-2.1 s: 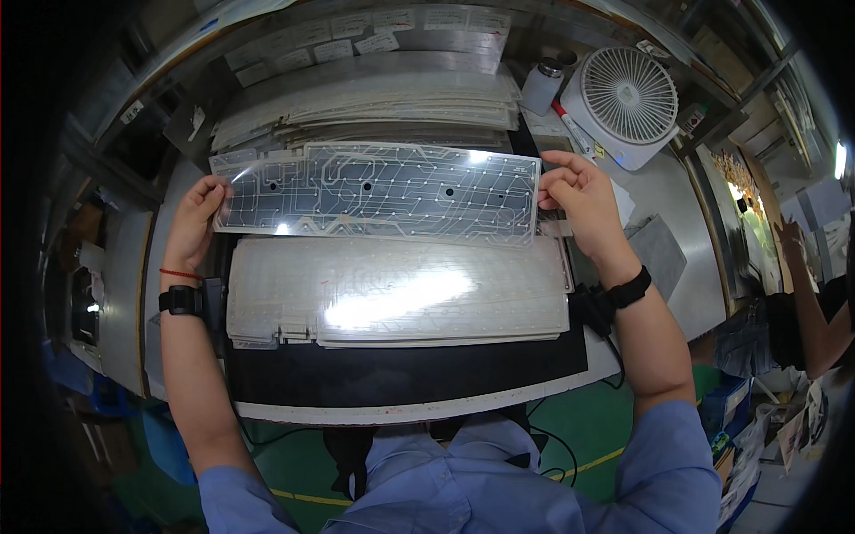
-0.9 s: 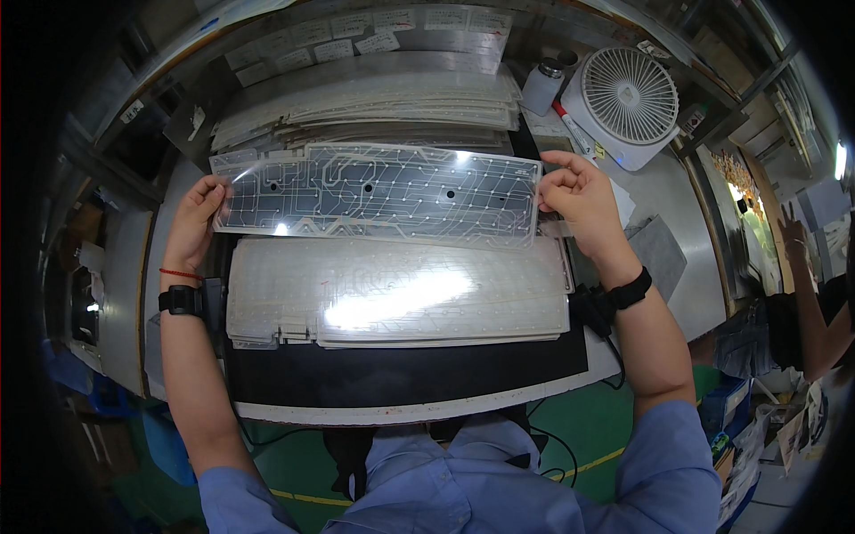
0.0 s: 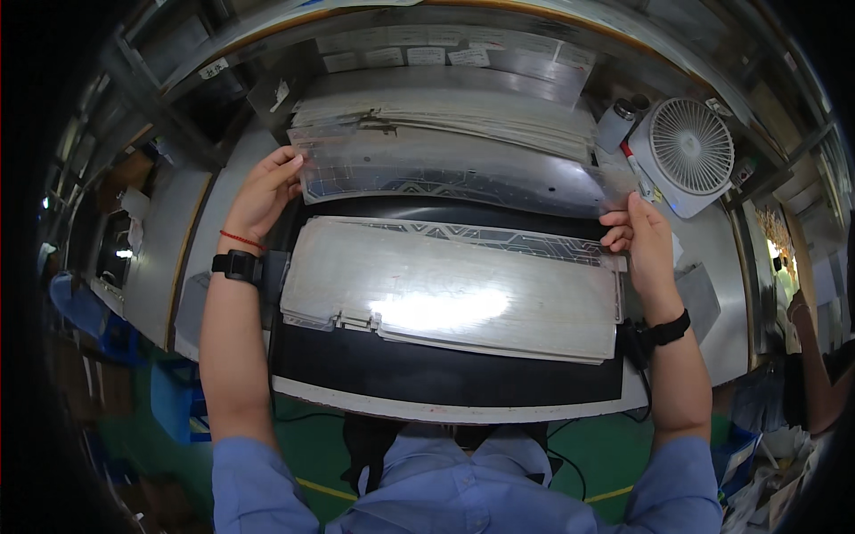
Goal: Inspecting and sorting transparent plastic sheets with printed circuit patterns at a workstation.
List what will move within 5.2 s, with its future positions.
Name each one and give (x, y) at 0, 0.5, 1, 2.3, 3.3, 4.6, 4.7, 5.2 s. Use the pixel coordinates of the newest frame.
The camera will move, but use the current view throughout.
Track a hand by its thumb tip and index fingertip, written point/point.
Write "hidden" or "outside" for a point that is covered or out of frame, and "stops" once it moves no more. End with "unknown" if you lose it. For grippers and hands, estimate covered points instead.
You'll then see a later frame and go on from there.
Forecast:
transparent circuit sheet: (461, 171) (452, 201) (457, 198) (456, 191) (457, 188) (450, 210) (453, 210) (438, 111)
left hand: (298, 156)/(307, 158) (303, 164)/(314, 169) (319, 172)/(326, 162) (323, 185)/(326, 163) (319, 175)/(326, 157) (306, 167)/(316, 168) (309, 174)/(317, 174) (282, 146)/(293, 137)
right hand: (631, 193)/(615, 207) (605, 210)/(602, 208) (615, 211)/(610, 204) (616, 211)/(614, 202) (614, 210)/(613, 199) (633, 204)/(621, 198) (636, 203)/(626, 196) (642, 200)/(632, 192)

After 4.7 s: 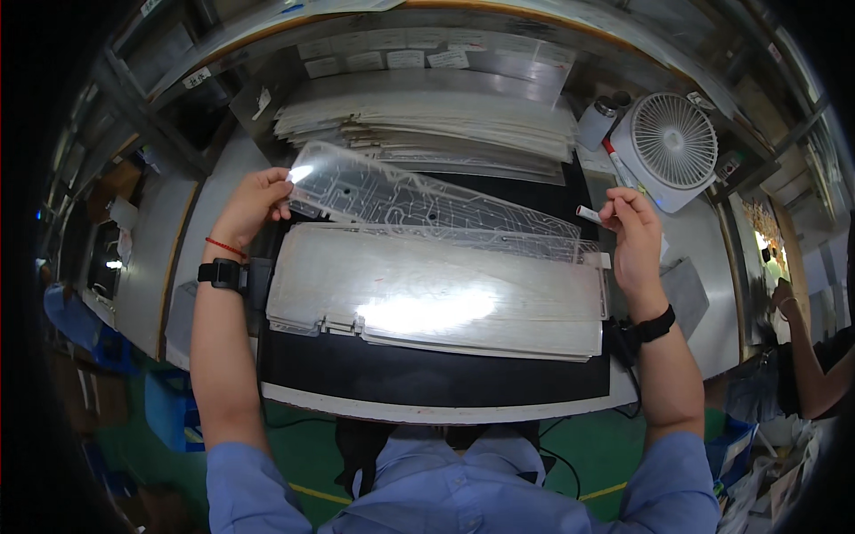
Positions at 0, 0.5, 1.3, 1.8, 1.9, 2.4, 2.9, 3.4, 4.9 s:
transparent circuit sheet: (434, 212) (417, 115) (427, 115) (427, 115) (427, 115) (427, 115) (427, 115) (427, 115) hidden
transparent circuit sheet: (438, 278) (438, 278) (438, 278) (442, 252) (445, 261) (448, 241) (448, 195) (440, 170) (450, 175)
left hand: (292, 181)/(300, 181) (265, 154)/(275, 144) (258, 150)/(271, 152) (282, 154)/(308, 173) (288, 166)/(309, 179) (307, 192)/(316, 197) (290, 169)/(299, 173) (275, 158)/(285, 167) (304, 195)/(309, 173)
right hand: (618, 199)/(608, 193) (624, 196)/(613, 189) (584, 213)/(575, 209) (583, 217)/(582, 217) (586, 213)/(584, 214) (586, 214)/(584, 213) (606, 197)/(596, 207) (619, 192)/(606, 199) (609, 201)/(605, 194)

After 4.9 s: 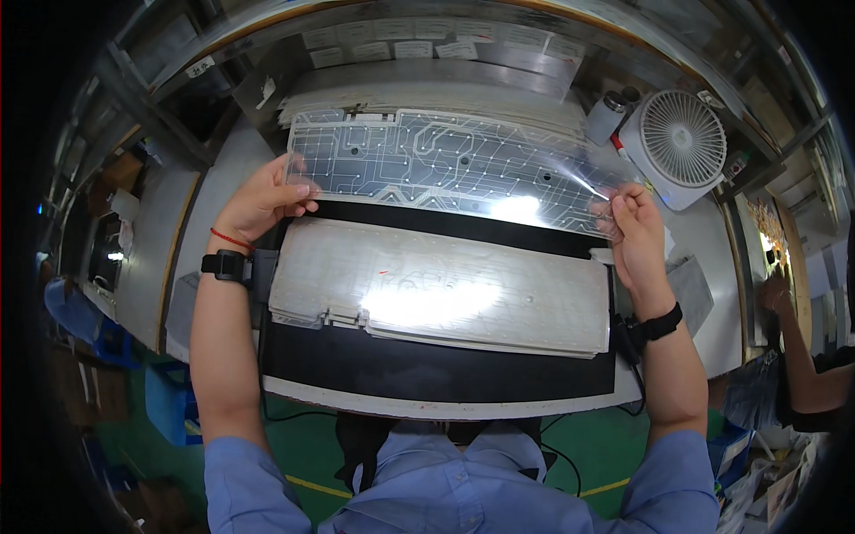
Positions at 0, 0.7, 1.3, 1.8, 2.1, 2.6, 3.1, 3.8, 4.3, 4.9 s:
left hand: (308, 185)/(314, 163) (309, 182)/(305, 156) (308, 180)/(307, 153) (309, 180)/(308, 152) (311, 181)/(310, 152) (309, 179)/(311, 150) (303, 169)/(308, 146) (314, 187)/(313, 155) (308, 181)/(309, 157) (304, 173)/(313, 153)

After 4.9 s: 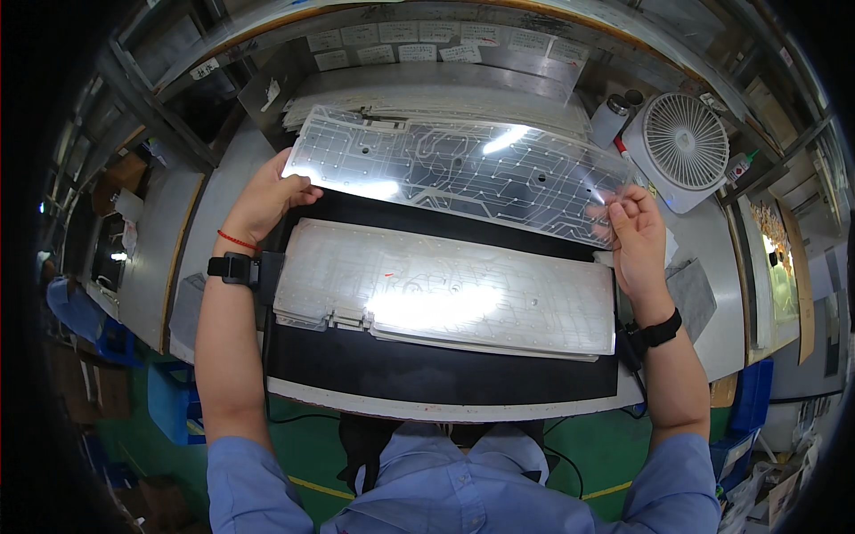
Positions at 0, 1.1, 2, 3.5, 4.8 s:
transparent circuit sheet: (457, 167) (446, 233) (443, 109) stops
left hand: (308, 175)/(317, 155) (302, 162)/(314, 157) (271, 136)/(291, 125) (369, 284)/(383, 276) unknown
right hand: (615, 206)/(614, 190) (608, 240)/(604, 236) (611, 212)/(603, 206) (570, 251)/(568, 239) (570, 250)/(565, 236)

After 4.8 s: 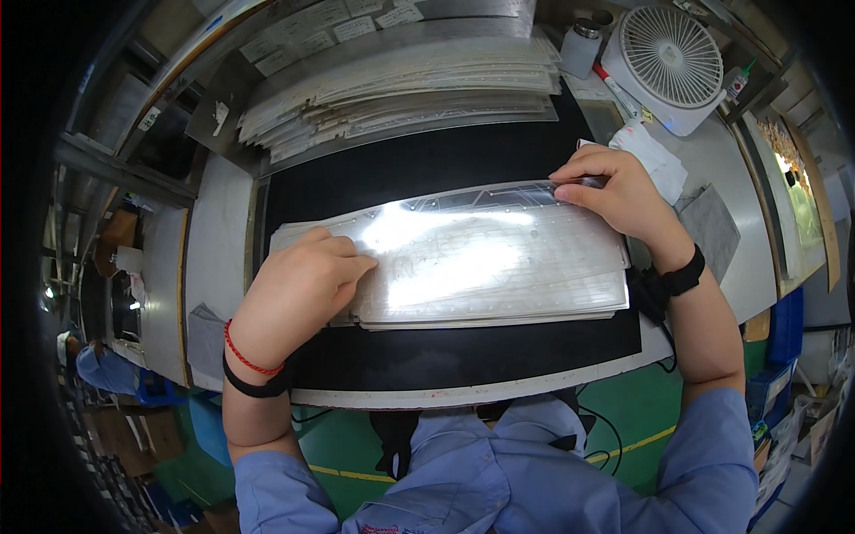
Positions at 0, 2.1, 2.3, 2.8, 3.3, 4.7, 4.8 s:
transparent circuit sheet: (448, 252) (448, 252) (448, 251) (448, 249) (440, 223) (452, 251) (452, 250)

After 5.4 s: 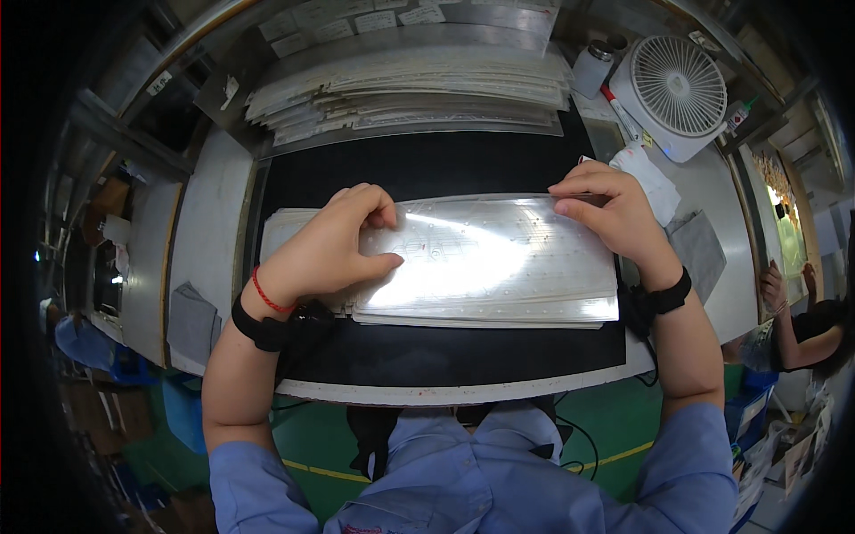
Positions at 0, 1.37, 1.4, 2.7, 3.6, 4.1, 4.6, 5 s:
left hand: (388, 263)/(387, 225) (405, 268)/(388, 253) (404, 271)/(389, 252) (400, 314)/(414, 287) (373, 328)/(350, 304) (388, 328)/(398, 310) (266, 174)/(261, 176) (263, 144)/(291, 157)

